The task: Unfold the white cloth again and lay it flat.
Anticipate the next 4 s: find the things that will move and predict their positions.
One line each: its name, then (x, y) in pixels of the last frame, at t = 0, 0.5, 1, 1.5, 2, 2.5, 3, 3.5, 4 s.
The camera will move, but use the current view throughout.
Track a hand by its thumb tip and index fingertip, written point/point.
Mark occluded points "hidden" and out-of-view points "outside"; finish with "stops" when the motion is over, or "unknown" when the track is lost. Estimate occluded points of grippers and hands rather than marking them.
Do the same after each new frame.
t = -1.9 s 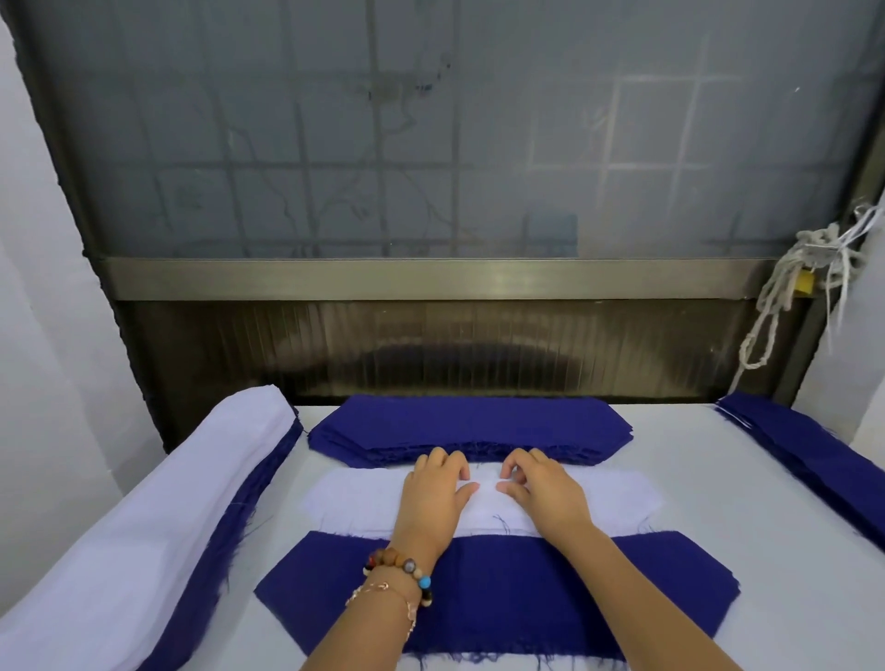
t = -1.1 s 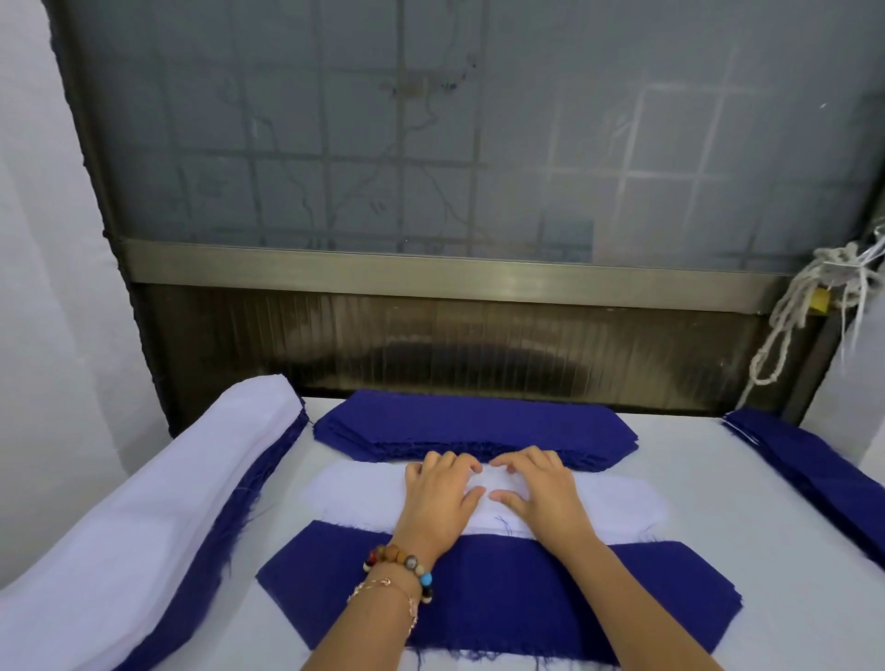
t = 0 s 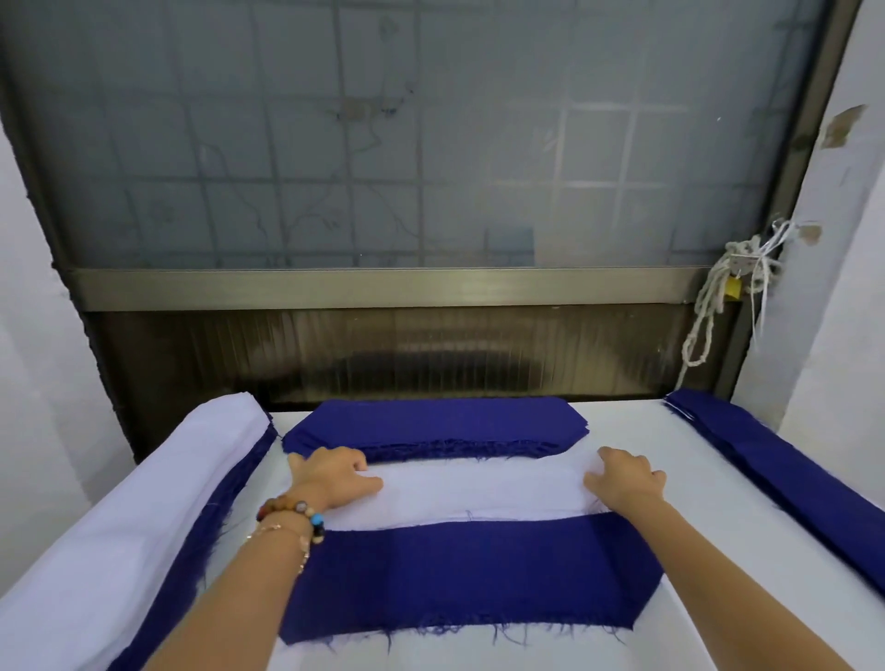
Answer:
white cloth piece: (467, 490) (453, 475) (458, 548) (461, 553) stops
left hand: (376, 476)/(359, 481) (296, 469)/(290, 459) (281, 526)/(275, 517) (289, 542)/(291, 509) (339, 498)/(346, 478) (438, 470)/(432, 462) (444, 466)/(436, 472) (440, 473)/(445, 457) (424, 479)/(430, 468)
right hand: (592, 469)/(598, 458) (612, 453)/(624, 441) (635, 527)/(638, 530) (631, 543)/(631, 510) (596, 500)/(590, 474) (460, 478)/(465, 467) (472, 466)/(474, 462) (467, 473)/(471, 439) (498, 466)/(493, 447)

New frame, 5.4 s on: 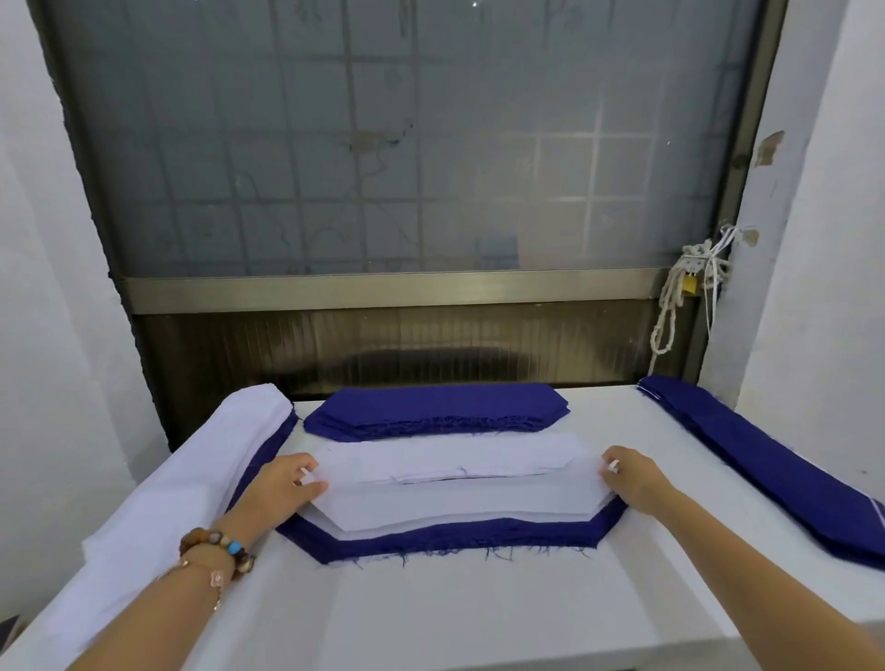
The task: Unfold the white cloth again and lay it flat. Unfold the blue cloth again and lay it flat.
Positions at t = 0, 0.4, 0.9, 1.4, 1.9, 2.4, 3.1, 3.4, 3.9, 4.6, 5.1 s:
blue cloth piece: (437, 404) (437, 404) (437, 404) (437, 404) (437, 404) (440, 405) (443, 405) (443, 407) (442, 409) (445, 405) (456, 482)
left hand: (322, 483)/(316, 470) (318, 499)/(316, 470) (334, 467)/(341, 453) (425, 414)/(420, 390) (430, 392)/(425, 387) (439, 391)/(428, 398) (437, 395)/(435, 380) (432, 389)/(424, 379) (344, 400)/(335, 400) (318, 392)/(316, 394) (305, 478)/(296, 492)
right hand: (605, 467)/(603, 460) (600, 481)/(602, 461) (579, 457)/(574, 437) (484, 413)/(470, 392) (458, 396)/(461, 388) (457, 394)/(458, 393) (458, 393)/(454, 385) (467, 384)/(468, 381) (535, 390)/(546, 383) (564, 389)/(574, 392) (596, 461)/(604, 457)

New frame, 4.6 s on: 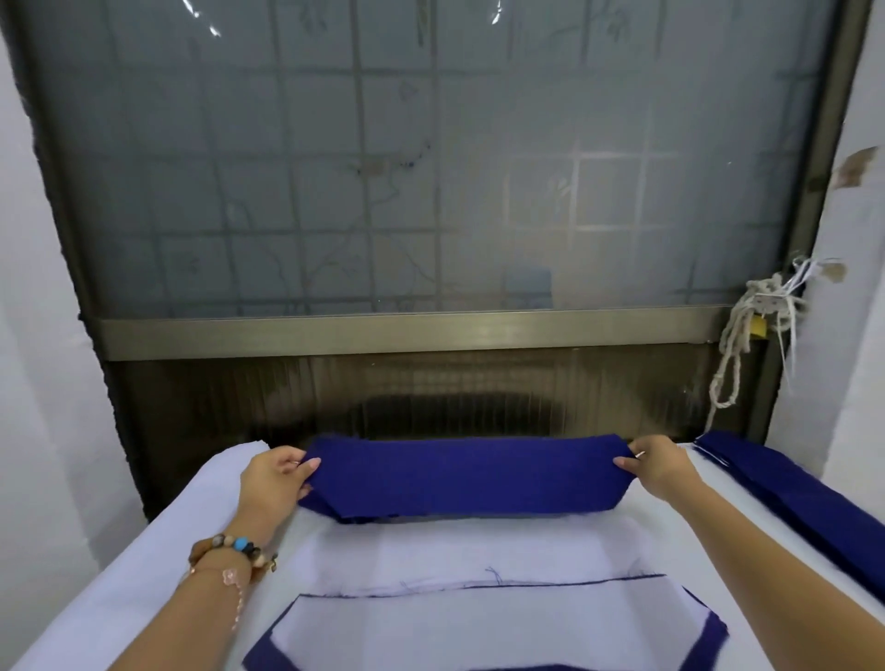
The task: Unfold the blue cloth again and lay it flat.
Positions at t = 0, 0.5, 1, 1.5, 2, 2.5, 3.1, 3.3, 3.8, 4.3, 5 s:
blue cloth piece: (467, 475) (482, 581) (487, 612) stops
left hand: (314, 461)/(311, 464) (290, 585)/(278, 605) (297, 612)/(284, 611) (302, 574)/(321, 551) (414, 495)/(419, 450) (439, 453)/(439, 446) (445, 458)/(439, 455) (445, 458)/(443, 456) (441, 450)/(440, 452) (444, 452)/(452, 441) (341, 464)/(334, 467)
right hand: (614, 458)/(627, 462) (667, 562)/(675, 554) (677, 598)/(686, 585) (654, 575)/(655, 550) (522, 492)/(507, 459) (484, 454)/(480, 441) (470, 456)/(477, 446) (472, 457)/(475, 452) (473, 459)/(473, 446) (476, 460)/(482, 455) (593, 465)/(606, 475)

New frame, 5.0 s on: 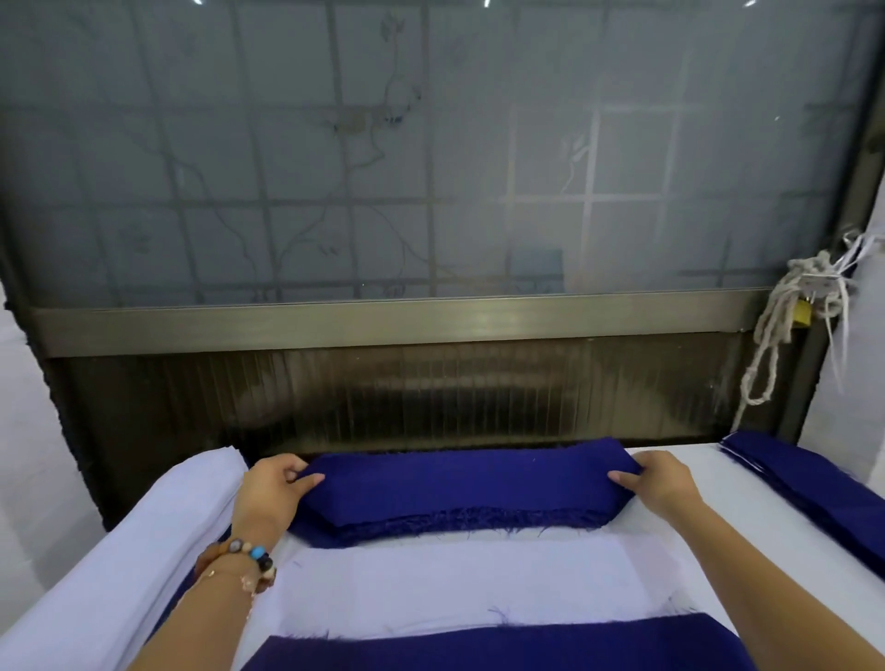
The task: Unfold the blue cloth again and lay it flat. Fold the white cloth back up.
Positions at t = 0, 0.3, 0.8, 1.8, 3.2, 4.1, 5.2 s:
blue cloth piece: (467, 483) (468, 466) (496, 618) outside outside stops
left hand: (320, 476)/(312, 481) (297, 448)/(289, 447) (247, 558)/(247, 573) outside (454, 550)/(457, 527) (417, 548)/(387, 569) (326, 561)/(311, 561)
right hand: (611, 474)/(626, 487) (632, 457)/(641, 473) (716, 572)/(734, 604) (744, 662)/outside (478, 545)/(478, 529) (487, 553)/(480, 549) (625, 544)/(624, 529)

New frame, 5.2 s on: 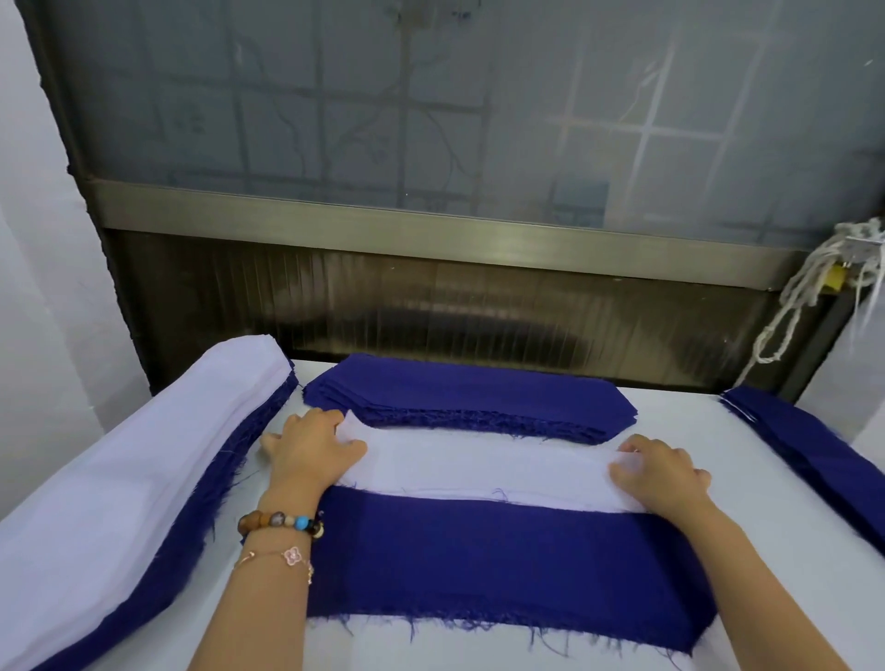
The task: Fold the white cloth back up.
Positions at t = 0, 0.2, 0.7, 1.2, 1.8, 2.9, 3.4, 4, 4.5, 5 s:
white cloth piece: (489, 466) (494, 466) (497, 443) (492, 527) (493, 546) stops
left hand: (353, 435)/(340, 434) (343, 438)/(328, 444) (332, 382)/(331, 392) (303, 487)/(290, 487) (312, 498)/(294, 506) (314, 498)/(298, 504) (354, 436)/(371, 417) (394, 442)/(391, 448) (388, 457)/(391, 452) (377, 450)/(415, 444)
right hand: (617, 460)/(618, 449) (635, 461)/(654, 456) (658, 436)/(685, 428) (655, 510)/(658, 511) (659, 531)/(684, 540) (651, 531)/(677, 533) (609, 454)/(609, 446) (570, 470)/(573, 468) (575, 472)/(573, 467) (574, 469)/(559, 451)

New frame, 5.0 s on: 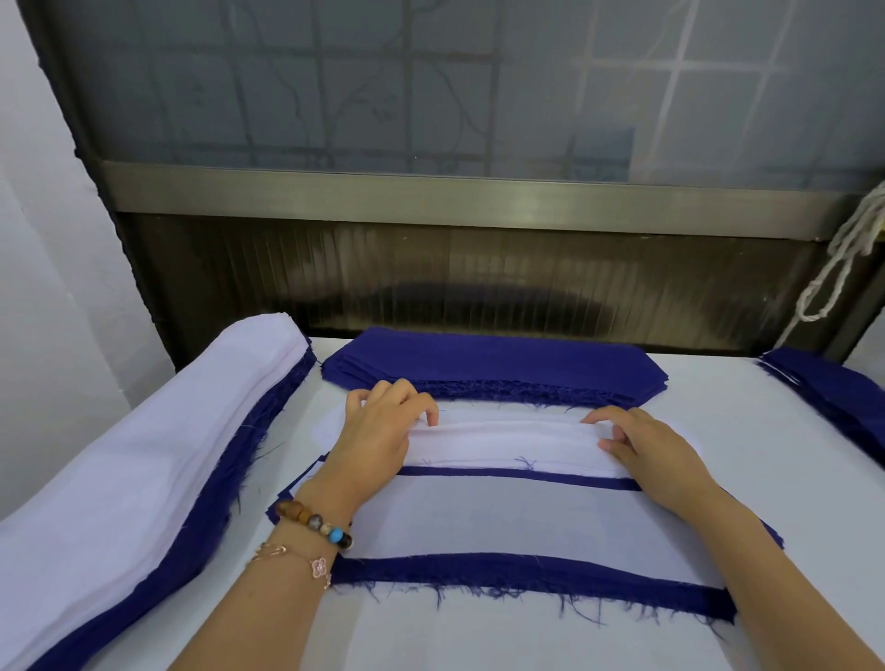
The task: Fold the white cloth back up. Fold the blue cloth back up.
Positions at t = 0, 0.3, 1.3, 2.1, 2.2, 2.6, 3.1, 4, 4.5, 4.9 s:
white cloth piece: (510, 441) (508, 441) (496, 436) (496, 439) (500, 437) (509, 435) (513, 419) (517, 510) (517, 519) (517, 519)
left hand: (397, 422)/(435, 415) (418, 415)/(410, 399) (394, 426)/(405, 417) (370, 418)/(388, 404) (371, 418)/(388, 407) (365, 396)/(368, 405) (347, 381)/(350, 377) (348, 481)/(354, 466) (345, 470)/(343, 462) (340, 468)/(345, 461)
right hand: (602, 436)/(585, 419) (600, 437)/(597, 425) (537, 420)/(520, 362) (565, 423)/(562, 415) (607, 425)/(606, 414) (665, 425)/(683, 409) (702, 404)/(721, 388) (698, 501)/(725, 515) (697, 495)/(730, 513) (694, 480)/(729, 502)

